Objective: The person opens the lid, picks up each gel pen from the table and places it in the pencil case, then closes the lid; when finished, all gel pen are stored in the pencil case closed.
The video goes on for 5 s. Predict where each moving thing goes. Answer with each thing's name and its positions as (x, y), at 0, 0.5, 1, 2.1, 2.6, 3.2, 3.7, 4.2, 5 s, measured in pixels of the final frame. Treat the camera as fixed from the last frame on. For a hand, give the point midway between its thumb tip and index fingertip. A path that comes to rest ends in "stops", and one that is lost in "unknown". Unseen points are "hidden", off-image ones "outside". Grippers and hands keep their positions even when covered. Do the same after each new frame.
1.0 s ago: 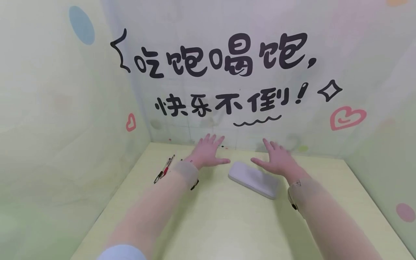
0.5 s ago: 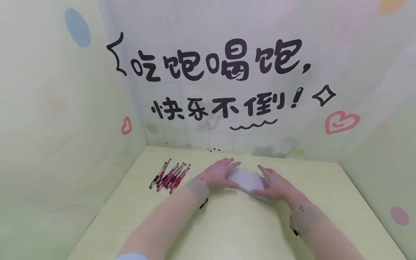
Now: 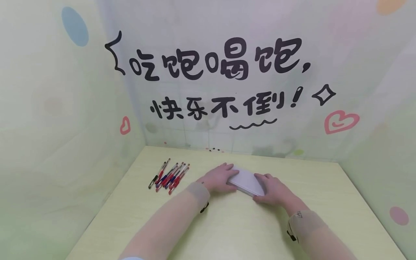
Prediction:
lavender pencil case: (247, 183) (240, 186) (230, 192) (227, 195) (228, 195) (228, 192) (228, 190) stops
left hand: (239, 181) (231, 185) (220, 192) (213, 199) (213, 195) (210, 174) (208, 172) (209, 172) (201, 167)
right hand: (255, 188) (247, 191) (240, 196) (244, 200) (244, 197) (250, 192) stops

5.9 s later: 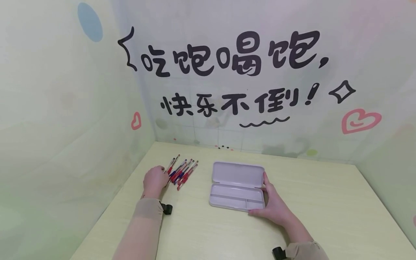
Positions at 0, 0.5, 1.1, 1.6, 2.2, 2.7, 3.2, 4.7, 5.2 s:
black gel pen: (167, 169) (168, 169) (199, 161) (227, 177) (237, 192) (237, 196) stops
left hand: (164, 173) (167, 173) (198, 166) (224, 181) (234, 194) (233, 194) (218, 175) (170, 173) (169, 172)

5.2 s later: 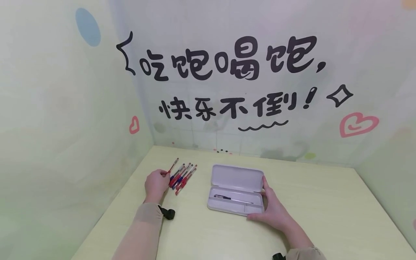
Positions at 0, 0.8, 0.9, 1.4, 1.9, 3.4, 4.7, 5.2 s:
red gel pen: (170, 170) (199, 164) (204, 166) (227, 181) (235, 194) stops
left hand: (167, 176) (197, 170) (203, 171) (222, 185) (228, 196) (206, 176) (174, 177) (173, 177)

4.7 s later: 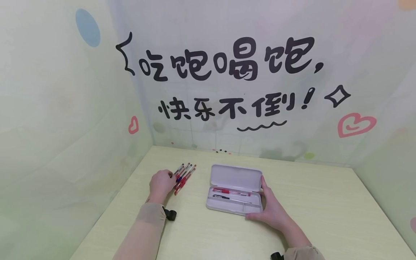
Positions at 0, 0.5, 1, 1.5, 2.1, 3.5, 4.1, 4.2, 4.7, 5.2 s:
blue gel pen: (175, 173) (175, 173) (174, 173) (189, 169) (222, 180) (232, 200) stops
left hand: (173, 177) (172, 177) (173, 177) (189, 172) (220, 183) (219, 183) (182, 172) (179, 172) (176, 177) (177, 177)

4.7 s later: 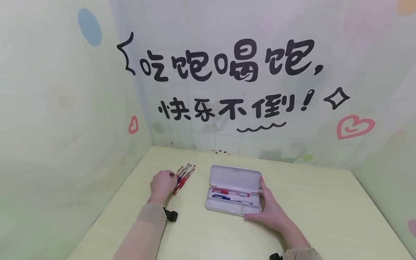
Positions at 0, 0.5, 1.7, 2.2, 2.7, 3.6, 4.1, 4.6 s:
red gel pen: (176, 175) (178, 175) (215, 176) (233, 192) (234, 196) (231, 197) stops
left hand: (175, 178) (176, 178) (215, 178) (233, 194) (234, 199) (202, 173) (184, 173) (177, 177)

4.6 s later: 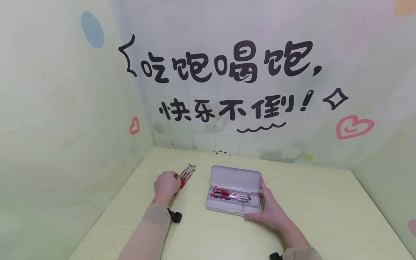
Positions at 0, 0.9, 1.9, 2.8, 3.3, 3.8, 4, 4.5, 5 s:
red gel pen: (181, 175) (181, 174) (215, 172) (233, 193) stops
left hand: (178, 178) (179, 177) (213, 176) (228, 196) (228, 195) (208, 174) (196, 172) (183, 174) (182, 179)

